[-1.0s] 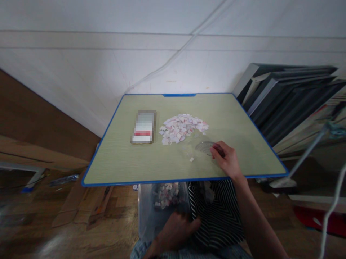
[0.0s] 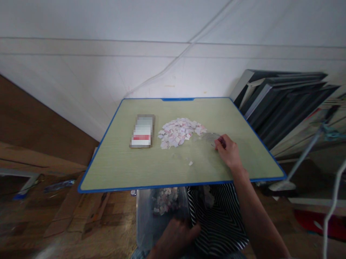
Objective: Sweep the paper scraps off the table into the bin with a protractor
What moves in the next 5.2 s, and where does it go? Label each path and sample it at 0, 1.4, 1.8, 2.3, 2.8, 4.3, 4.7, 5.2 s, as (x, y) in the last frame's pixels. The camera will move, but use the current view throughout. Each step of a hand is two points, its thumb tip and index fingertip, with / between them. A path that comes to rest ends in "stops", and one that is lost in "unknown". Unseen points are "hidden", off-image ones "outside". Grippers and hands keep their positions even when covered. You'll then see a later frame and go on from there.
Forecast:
clear plastic protractor: (212, 140) (205, 141) (196, 145) (202, 141) (202, 142) (191, 147) (192, 149) (202, 149)
right hand: (215, 141)/(218, 144) (210, 142)/(211, 145) (201, 146)/(202, 149) (205, 143)/(206, 147) (207, 142)/(207, 146) (194, 148)/(196, 151) (194, 150)/(195, 153) (204, 150)/(205, 155)

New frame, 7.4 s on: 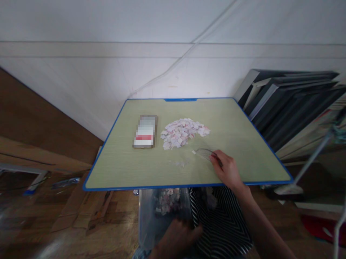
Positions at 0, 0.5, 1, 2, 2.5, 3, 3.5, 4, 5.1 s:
clear plastic protractor: (208, 155) (200, 161) (206, 156) (202, 163) (202, 161) (197, 161) (198, 159) (206, 155) (217, 178)
small white paper scrap: (194, 152) (194, 152) (192, 153) (192, 152) (192, 152) (192, 152) (193, 153) (199, 156) (208, 180)
right hand: (211, 157)/(211, 160) (209, 165)/(205, 168) (206, 158)/(207, 162) (204, 166)/(203, 167) (205, 161)/(199, 161) (202, 165)/(201, 166) (201, 165)/(201, 166) (212, 160)/(209, 161) (222, 176)/(215, 175)

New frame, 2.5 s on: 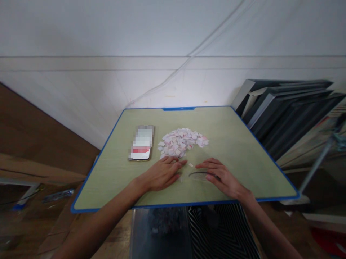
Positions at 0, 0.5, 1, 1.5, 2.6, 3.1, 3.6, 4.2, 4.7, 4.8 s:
clear plastic protractor: (202, 175) (196, 174) (197, 172) (205, 168) (218, 194) (227, 198) (197, 164) (205, 156) (196, 159) (196, 156)
small white paper scrap: (191, 165) (191, 165) (192, 166) (198, 170) (208, 198) hidden hidden hidden hidden hidden
left hand: (180, 174)/(186, 164) (184, 179)/(189, 167) (184, 179)/(187, 168) (179, 176)/(182, 171) outside/(206, 245) (191, 257)/(203, 242) stops
right hand: (205, 176)/(198, 175) (202, 179)/(201, 180) (200, 179)/(200, 179) (212, 174)/(208, 175) (224, 193)/(216, 191) (234, 197)/(227, 197) (199, 166)/(196, 166) (209, 157)/(205, 155) (197, 162)/(193, 161) (199, 157)/(196, 157)

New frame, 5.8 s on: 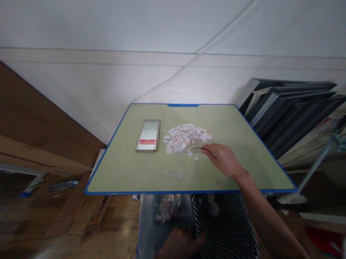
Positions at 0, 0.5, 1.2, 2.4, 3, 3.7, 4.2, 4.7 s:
clear plastic protractor: (201, 150) (212, 155) (219, 158) (220, 165) (231, 188) (214, 163) (213, 164) (218, 164)
small clump of white paper scraps: (191, 153) (197, 157) (204, 158) (211, 168) (221, 191) hidden hidden hidden
tiny white paper scrap: hidden hidden (199, 160) (199, 160) (199, 160) (199, 160) (199, 163) (200, 167)
right hand: (205, 150)/(201, 149) (215, 155)/(211, 155) (223, 157)/(220, 157) (225, 164)/(221, 164) (237, 188)/(232, 189) (220, 164)/(215, 163) (219, 163)/(214, 163) (222, 163)/(217, 163)

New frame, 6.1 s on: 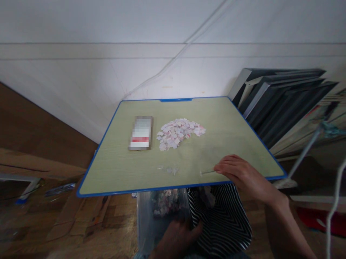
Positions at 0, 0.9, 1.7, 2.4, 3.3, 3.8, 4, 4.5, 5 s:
clear plastic protractor: (214, 172) (229, 178) (218, 151) (174, 158) (162, 177) (163, 177) (167, 173) (166, 182) (178, 174)
tiny white paper scrap: (201, 173) (214, 182) hidden hidden hidden hidden hidden hidden hidden
translucent scraps: (171, 170) (171, 170) (171, 170) (171, 170) (163, 186) hidden hidden hidden hidden
right hand: (219, 173)/(213, 175) (236, 178)/(232, 178) (222, 150)/(222, 155) (180, 157)/(182, 163) (166, 174)/(168, 177) (168, 175)/(171, 180) (172, 172)/(174, 178) (172, 181)/(173, 185) (187, 173)/(188, 178)

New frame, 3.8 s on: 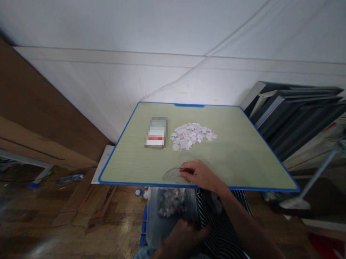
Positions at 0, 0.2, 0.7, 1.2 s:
clear plastic protractor: (175, 175) (179, 172) (178, 180) (190, 173)
right hand: (180, 173)/(183, 178) (184, 171)/(185, 177) (183, 180)/(184, 184) (199, 173)/(199, 178)

